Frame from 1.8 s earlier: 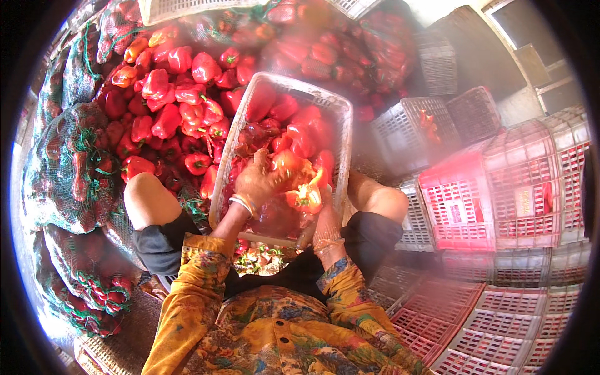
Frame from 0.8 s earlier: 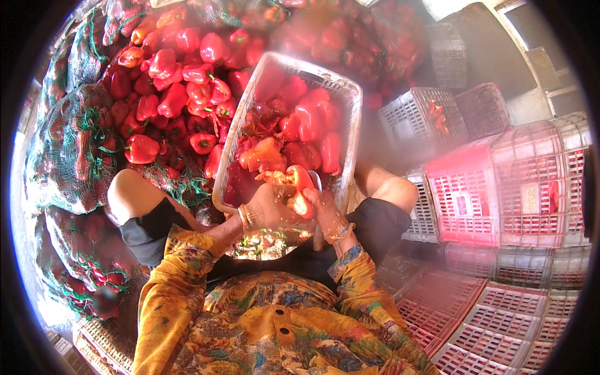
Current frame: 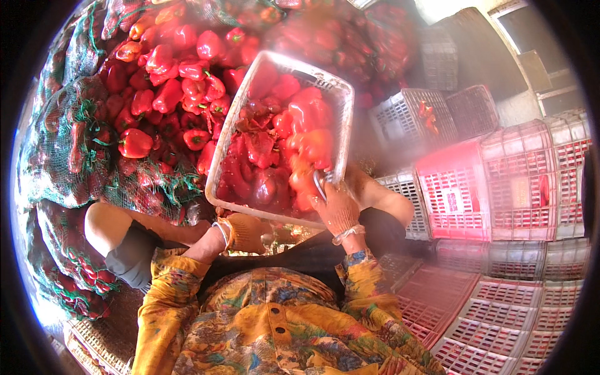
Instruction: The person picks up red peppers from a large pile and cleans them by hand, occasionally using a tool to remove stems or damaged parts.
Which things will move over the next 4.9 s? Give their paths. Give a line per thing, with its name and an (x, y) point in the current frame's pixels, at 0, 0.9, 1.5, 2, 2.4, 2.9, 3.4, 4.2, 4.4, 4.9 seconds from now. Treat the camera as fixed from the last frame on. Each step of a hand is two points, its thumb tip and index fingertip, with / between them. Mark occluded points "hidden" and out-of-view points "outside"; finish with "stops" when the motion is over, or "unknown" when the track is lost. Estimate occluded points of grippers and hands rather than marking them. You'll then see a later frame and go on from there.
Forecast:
small curved knife: (320, 186) (298, 173) (296, 173) (298, 166) (300, 159) (306, 156) (311, 154) (310, 169) (320, 159) (309, 160)
orange bell pepper: hidden (192, 148) (195, 137) (249, 138) (268, 157) (283, 155) (290, 159) (292, 179) (292, 160) (283, 134)
left hand: (264, 249)/(272, 232) (195, 146)/(185, 149) (194, 137)/(192, 129) (236, 157)/(226, 131) (242, 152)/(257, 140) (253, 141)/(275, 140) (289, 186)/(283, 156) (290, 185)/(293, 172) (284, 167)/(283, 148) (276, 174)/(281, 158)
right hand: (317, 190)/(327, 182) (291, 172)/(296, 181) (290, 175)/(295, 181) (256, 162)/(271, 136) (271, 167)/(280, 153) (301, 152)/(291, 160) (291, 162)/(291, 165) (302, 175)/(296, 180) (303, 166)/(302, 168) (276, 165)/(281, 153)

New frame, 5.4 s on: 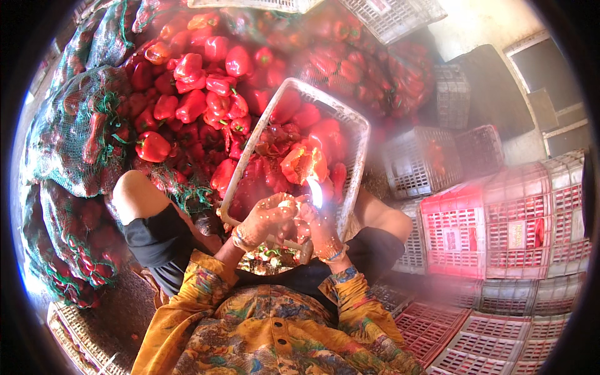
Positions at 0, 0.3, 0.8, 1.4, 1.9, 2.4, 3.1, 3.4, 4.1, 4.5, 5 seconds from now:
small curved knife: (315, 192) (313, 196) (302, 155) (302, 160) (273, 154) (259, 217) (304, 179) (305, 188) (311, 192) (313, 190) (302, 158)
red bell pepper with green stem: (153, 147) (153, 147) (153, 147) (140, 153) (218, 144) (234, 149) (277, 206) (282, 216) (285, 182) (282, 176) (246, 166)
left hand: (291, 212)/(299, 207) (283, 258)/(284, 246) (177, 152)/(164, 156) (150, 140)/(148, 147) (215, 162)/(201, 129) (237, 168)/(221, 127) (273, 213)/(285, 181) (261, 194)/(280, 195) (296, 195)/(297, 181) (297, 187)/(290, 171) (244, 181)/(253, 165)
right hand: (307, 208)/(301, 202) (310, 206)/(311, 196) (296, 153)/(300, 161) (292, 165)/(297, 166) (271, 167)/(271, 173) (263, 224)/(269, 220) (284, 217)/(292, 183) (295, 227)/(291, 200) (294, 210)/(312, 185) (278, 197)/(308, 174) (258, 187)/(267, 161)

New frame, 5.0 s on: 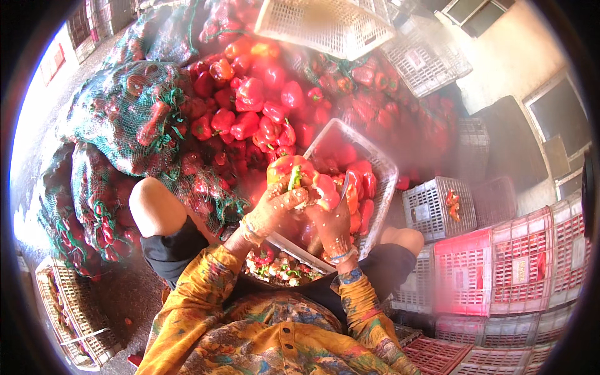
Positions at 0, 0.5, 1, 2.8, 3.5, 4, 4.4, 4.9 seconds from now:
small curved knife: (345, 186) (364, 182) (375, 179) (388, 153) (365, 140) (341, 147) (334, 157) (355, 195)
red bell pepper with green stem: (302, 182) (377, 178) (367, 174) hidden (375, 174) stops
red bell pepper: (275, 112) (275, 112) (275, 112) (269, 121) (260, 112) (321, 138) (319, 156) (316, 156)
left hand: (301, 193)/(308, 183) (282, 285)/(280, 274) (305, 270)/(299, 266) (273, 129)/(268, 124) (276, 114)/(268, 110) (330, 139)/(315, 118) (329, 160)/(309, 133) (314, 155)/(307, 143)
right hand: (305, 203)/(315, 184) (380, 193)/(384, 191) (377, 185)/(383, 179) (385, 163)/(380, 159) (371, 155)/(366, 151) (339, 164)/(332, 163) (332, 176)/(330, 181) (335, 204)/(336, 198)

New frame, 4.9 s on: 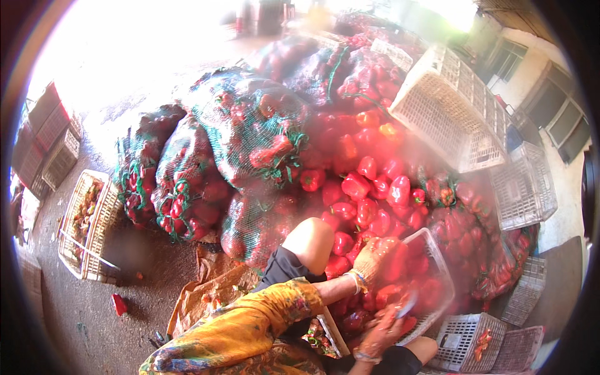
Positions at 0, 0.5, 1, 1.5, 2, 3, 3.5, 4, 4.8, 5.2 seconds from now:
small curved knife: (407, 306) (418, 281) (418, 300) (406, 305) (416, 308) (393, 315) (397, 295) (400, 279) (397, 279) (406, 279)
red bell pepper: (394, 258) (392, 278) (389, 274) (399, 284) (398, 297) (390, 303) (446, 287) (406, 262) stops
red bell pepper: (390, 223) (390, 223) (390, 223) (390, 223) (390, 223) (390, 223) (390, 223) (390, 223) (376, 220) (410, 258)
left hand: (392, 256)/(391, 243) (395, 280)/(398, 272) (395, 271)/(396, 262) (401, 291)/(401, 278) (401, 280)/(405, 288) (363, 319)/(372, 315) (307, 344)/(311, 338) (349, 273)/(345, 275) (363, 229)/(370, 215) (387, 279)/(394, 234)
right hand: (386, 307)/(390, 301) (388, 298)/(391, 293) (394, 300)/(407, 292) (386, 302)/(408, 293) (399, 314)/(396, 313) (376, 317)/(370, 321) (433, 294)/(451, 288) (395, 282)/(401, 272) (391, 283)/(404, 275) (398, 288)/(393, 286)

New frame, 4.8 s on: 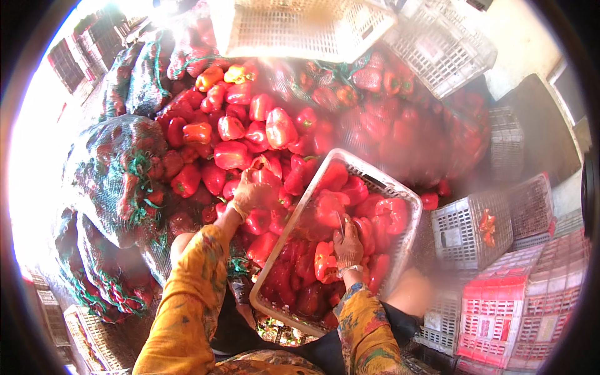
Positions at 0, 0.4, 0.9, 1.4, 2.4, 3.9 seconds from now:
small curved knife: (341, 223) (320, 250) (311, 292) (315, 247) (296, 253) (351, 274)
red bell pepper: (266, 183) (269, 259) (240, 259) (269, 290) (253, 294) (321, 303)
left hand: (270, 194)/(268, 174) (289, 268)/(266, 209) (259, 266)/(249, 204) (283, 284)/(300, 245) (285, 291)/(272, 239) (277, 274)/(299, 272)
right hand: (337, 231)/(347, 214) (315, 267)/(311, 265) (301, 301)/(307, 295) (292, 281)/(298, 261) (277, 271)/(280, 262) (333, 287)/(346, 267)

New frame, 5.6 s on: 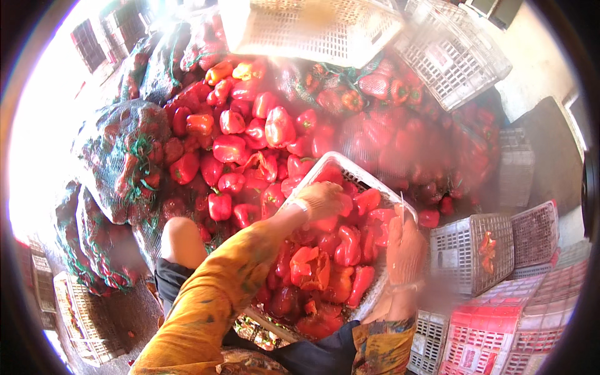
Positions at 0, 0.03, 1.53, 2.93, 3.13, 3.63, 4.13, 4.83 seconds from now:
small curved knife: (402, 207) (404, 208) hidden (277, 277) (278, 269) (274, 277) (248, 260) (210, 232)
large red bell pepper: (280, 127) (280, 127) (227, 273) (222, 280) (247, 284) (246, 296) (217, 275) (182, 244)
left hand: (338, 203)/(336, 182) (332, 193)/(328, 175) (218, 283)/(217, 206) (206, 284)/(230, 226) (240, 301)/(247, 242) (238, 305)/(248, 271) (177, 249)/(211, 234) (181, 263)/(172, 214)
right hand: (395, 218)/(398, 207) (393, 219)/(396, 209) (271, 282)/(266, 280) (252, 300)/(269, 271) (248, 297)/(271, 257) (254, 303)/(260, 279) (248, 284)/(257, 263) (189, 250)/(201, 232)

